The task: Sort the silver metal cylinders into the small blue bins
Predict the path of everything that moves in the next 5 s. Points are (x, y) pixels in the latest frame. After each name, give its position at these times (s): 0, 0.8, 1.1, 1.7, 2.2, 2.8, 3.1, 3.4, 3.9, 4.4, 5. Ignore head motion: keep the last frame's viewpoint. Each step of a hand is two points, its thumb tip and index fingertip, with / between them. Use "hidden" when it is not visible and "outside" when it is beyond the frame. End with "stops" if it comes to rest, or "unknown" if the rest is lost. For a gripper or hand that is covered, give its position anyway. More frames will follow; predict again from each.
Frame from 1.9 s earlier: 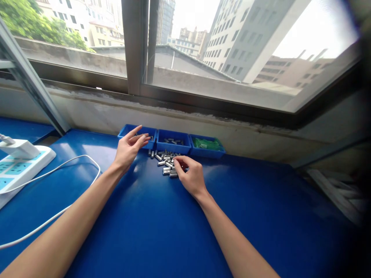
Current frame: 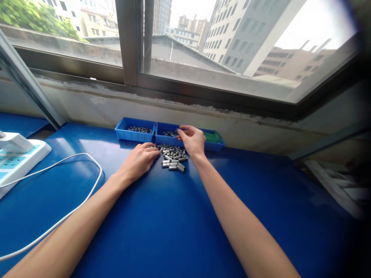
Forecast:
silver metal cylinder: hidden (164, 147) (165, 149) (178, 132) hidden hidden hidden hidden hidden hidden hidden
silver metal cylinder: hidden hidden hidden hidden hidden (156, 154) (160, 146) (164, 147) (167, 150) hidden hidden
left hand: (158, 156)/(164, 155) (163, 147)/(161, 145) (165, 148)/(162, 147) (154, 154)/(156, 148) (154, 153)/(157, 155) (158, 156)/(157, 153) (162, 148)/(158, 144) (165, 151)/(162, 147) (166, 151)/(166, 147) (159, 158)/(163, 156) (160, 158)/(165, 150)
right hand: (179, 129)/(179, 128) (173, 150)/(169, 147) (170, 150)/(168, 149) (180, 131)/(181, 131) (180, 144)/(179, 142) (177, 151)/(175, 150) (176, 152)/(174, 151) (172, 154)/(170, 151) (170, 153)/(168, 150) (174, 134)/(175, 126) (175, 150)/(173, 145)

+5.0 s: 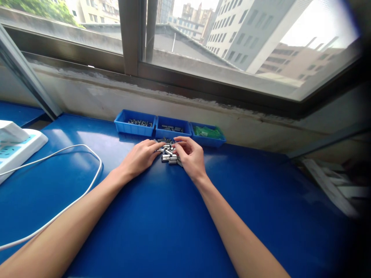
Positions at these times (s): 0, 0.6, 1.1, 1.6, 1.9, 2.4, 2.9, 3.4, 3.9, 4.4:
silver metal cylinder: (162, 148) (167, 144) (168, 145) (170, 144) (180, 128) (178, 128) hidden hidden hidden hidden
silver metal cylinder: hidden hidden hidden hidden hidden hidden hidden (159, 139) (165, 142) (167, 148)
left hand: (161, 152)/(166, 144) (168, 148)/(166, 141) (170, 148)/(167, 145) (164, 145)/(164, 142) (163, 154)/(168, 145) (160, 151)/(164, 145) (158, 146)/(161, 143) (163, 139)/(160, 146) (167, 145)/(163, 141) (171, 151)/(167, 143)
right hand: (176, 144)/(174, 140) (172, 149)/(170, 143) (170, 147)/(168, 146) (173, 146)/(173, 143) (182, 129)/(182, 128) (180, 130)/(177, 129) (175, 148)/(171, 146) (172, 150)/(168, 148) (168, 154)/(166, 144) (171, 149)/(169, 146)

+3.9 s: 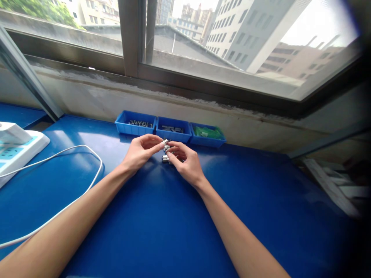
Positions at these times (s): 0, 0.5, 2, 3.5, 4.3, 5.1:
silver metal cylinder: hidden hidden hidden (165, 150) (172, 149) (172, 146)
left hand: (167, 145)/(163, 141) (171, 151)/(167, 144) (161, 137)/(161, 140) (165, 153)/(164, 151) (172, 153)/(169, 150) (171, 150)/(169, 145)
right hand: (168, 154)/(166, 145) (171, 149)/(169, 147) (178, 146)/(175, 143) (185, 141)/(183, 136) (176, 148)/(172, 147) (178, 147)/(177, 146)

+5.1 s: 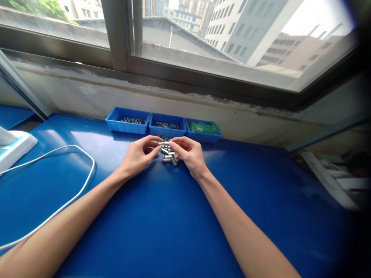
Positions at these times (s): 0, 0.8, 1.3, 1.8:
silver metal cylinder: (166, 143) (181, 126) hidden hidden
left hand: (164, 147)/(163, 142) (161, 151)/(164, 149) (166, 158)/(169, 154) (164, 160)/(168, 158)
right hand: (171, 143)/(170, 143) (183, 126)/(184, 126) (182, 122)/(183, 121) (182, 140)/(179, 141)

